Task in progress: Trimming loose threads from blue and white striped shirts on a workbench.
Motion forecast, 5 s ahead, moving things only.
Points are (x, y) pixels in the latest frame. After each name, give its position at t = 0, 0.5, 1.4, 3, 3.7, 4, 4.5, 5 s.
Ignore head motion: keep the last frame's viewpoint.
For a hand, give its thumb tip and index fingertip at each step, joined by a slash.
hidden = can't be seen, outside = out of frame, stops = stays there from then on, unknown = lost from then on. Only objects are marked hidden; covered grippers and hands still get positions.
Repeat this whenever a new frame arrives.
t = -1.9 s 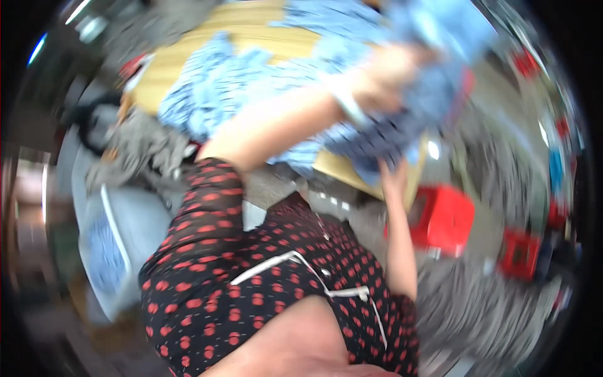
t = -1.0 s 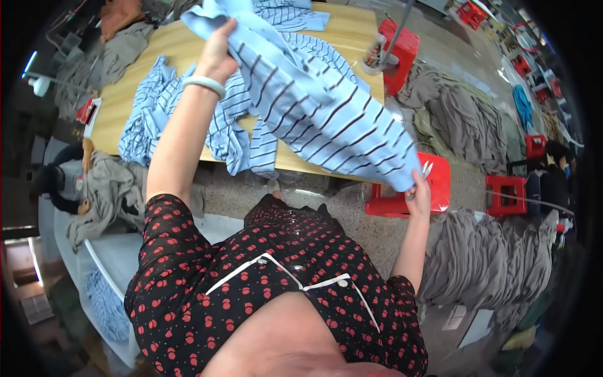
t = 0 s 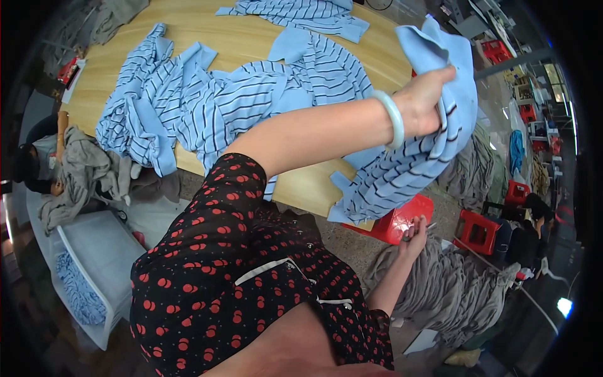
light blue striped collared shirt: (415, 156) (344, 109) (346, 87) (345, 95) (346, 91) (346, 90) (352, 91) (353, 93)
small metal thread snips: (419, 229) (344, 153) (309, 65) (307, 68) (292, 83) (292, 77) (330, 82) (317, 83)
left hand: (450, 67)/(468, 80) (294, 75)/(290, 72) (275, 61)/(281, 59) (287, 68)/(287, 70) (282, 64)/(281, 74) (282, 64)/(282, 74) (249, 118)/(243, 129) (286, 77)/(283, 81)
right hand: (423, 219)/(421, 215) (334, 151)/(333, 151) (301, 64)/(306, 64) (297, 67)/(299, 69) (295, 76)/(284, 84) (295, 73)/(286, 79) (329, 74)/(320, 77) (311, 85)/(317, 76)

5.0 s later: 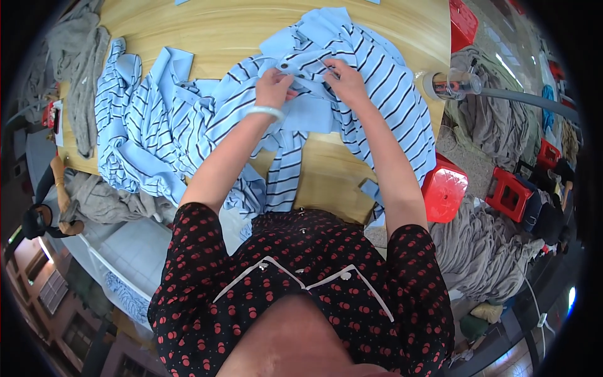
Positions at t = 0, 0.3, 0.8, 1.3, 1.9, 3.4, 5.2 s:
light blue striped collared shirt: (384, 94) (391, 90) (391, 86) (392, 91) (388, 150) stops
light blue striped collared shirt: (240, 99) (240, 99) (240, 99) (240, 99) (225, 146) (195, 288) (260, 242)
small metal thread snips: (334, 72) (347, 57) (347, 69) (360, 69) (302, 97) (292, 143) hidden
left hand: (290, 75)/(287, 77) (307, 55)/(296, 67) (307, 30)/(311, 42) (333, 97)/(331, 96) (225, 143)/(199, 132) (161, 166)/(164, 162) unknown
right hand: (326, 76)/(331, 60) (338, 67)/(335, 58) (337, 75)/(342, 61) (346, 77)/(346, 68) (290, 102)/(299, 96) (276, 177)/(276, 148) unknown

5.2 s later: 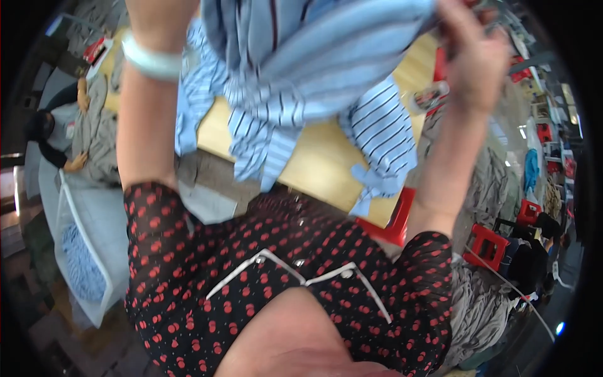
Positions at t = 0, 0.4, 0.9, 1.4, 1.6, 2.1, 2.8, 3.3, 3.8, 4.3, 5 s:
light blue striped collared shirt: (301, 52) (276, 107) (258, 102) (267, 99) (261, 101) (260, 92) (276, 105) (277, 106) (265, 101) (262, 102) (278, 95)
small metal thread snips: hidden hidden (317, 107) (340, 76) (331, 84) (352, 70) (317, 103) (319, 105) (328, 102) (349, 98) (353, 78)
right hand: (443, 4)/outside (309, 111)/(316, 99) (309, 107)/(314, 105) (317, 84)/(320, 82) (311, 90)/(313, 90) (330, 79)/(330, 79) (311, 106)/(323, 98) (312, 109)/(321, 102) (320, 107)/(333, 89) (329, 104)/(336, 94) (343, 79)/(358, 69)

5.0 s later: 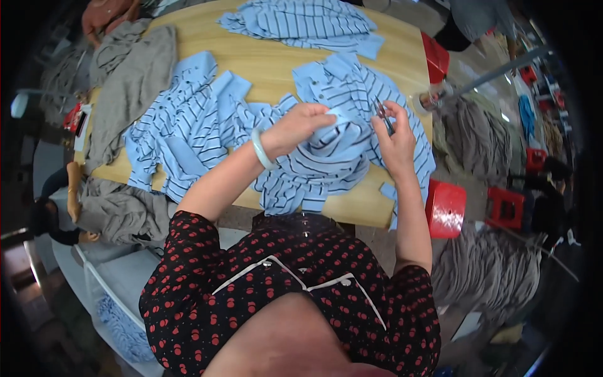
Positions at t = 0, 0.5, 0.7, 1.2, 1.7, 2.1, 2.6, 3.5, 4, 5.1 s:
light blue striped collared shirt: (316, 151) (323, 161) (324, 160) (297, 167) (295, 168) (322, 160) (326, 156) (327, 154) (328, 163) (304, 160)
small metal thread snips: (384, 117) (365, 144) (366, 144) (364, 140) (389, 156) (438, 115) (396, 126) (369, 140) (363, 141) (353, 152)
left hand: (335, 119)/(340, 123) (347, 137)/(349, 143) (347, 137)/(350, 142) (348, 145)/(345, 146) (341, 154)/(345, 151) (344, 133)/(347, 133) (343, 132)/(345, 137) (345, 128)/(348, 133) (345, 148)/(346, 151) (295, 171)/(296, 173)
right hand: (376, 120)/(387, 106) (359, 150)/(367, 137) (359, 150)/(364, 139) (357, 150)/(365, 122) (373, 165)/(380, 161) (417, 123)/(416, 112) (378, 128)/(381, 122) (361, 145)/(367, 136) (354, 151)/(358, 134) (344, 158)/(347, 150)

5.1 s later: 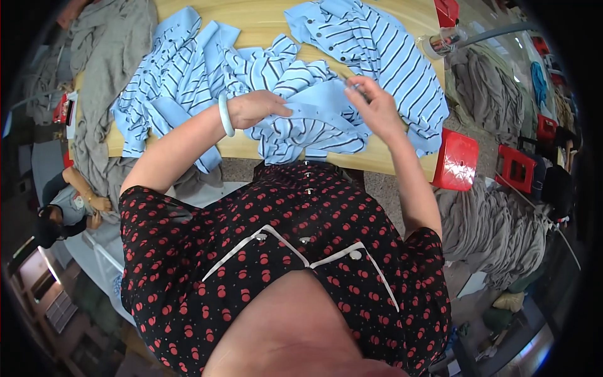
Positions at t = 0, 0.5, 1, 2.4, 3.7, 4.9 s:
light blue striped collared shirt: (301, 99) (293, 102) (302, 96) (299, 98) (296, 94) (279, 70)
small metal thread snips: (357, 89) (341, 101) (352, 93) (346, 89) (332, 126) hidden
left hand: (292, 112)/(294, 115) (312, 94)/(322, 94) (321, 93)/(330, 91) (307, 69)/(310, 76) (289, 124)/(293, 120) (47, 126)/(28, 117)
right hand: (348, 95)/(351, 86) (331, 107)/(334, 94) (339, 98)/(343, 83) (337, 95)/(339, 80) (323, 130)/(326, 124) unknown

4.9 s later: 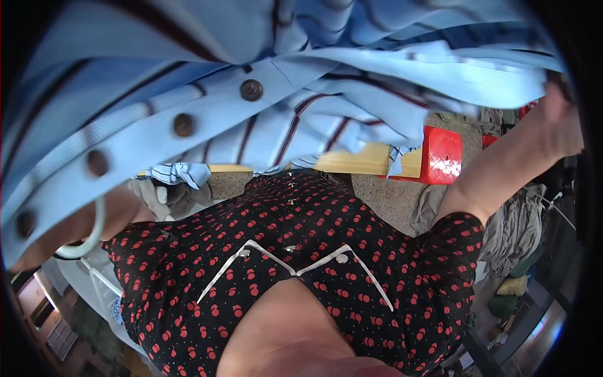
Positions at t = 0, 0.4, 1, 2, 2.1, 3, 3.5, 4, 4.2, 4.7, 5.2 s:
light blue striped collared shirt: (264, 75) (244, 55) (254, 69) (210, 75) (211, 67) (270, 49) (262, 59) (247, 66) (239, 72) (267, 68) (272, 125)
small metal thread snips: hidden hidden hidden (357, 54) (339, 58) hidden hidden (267, 72) hidden hidden hidden
left hand: (54, 123)/(36, 111) (80, 26)/(80, 19) (286, 88)/(275, 77) (138, 54)/(147, 48) (167, 10)/(179, 5) (276, 76)/(262, 70) (205, 89)/(209, 88) (207, 108)/(210, 109) (200, 112)/(200, 114) (284, 100)/(286, 95) (274, 127)/(269, 117)

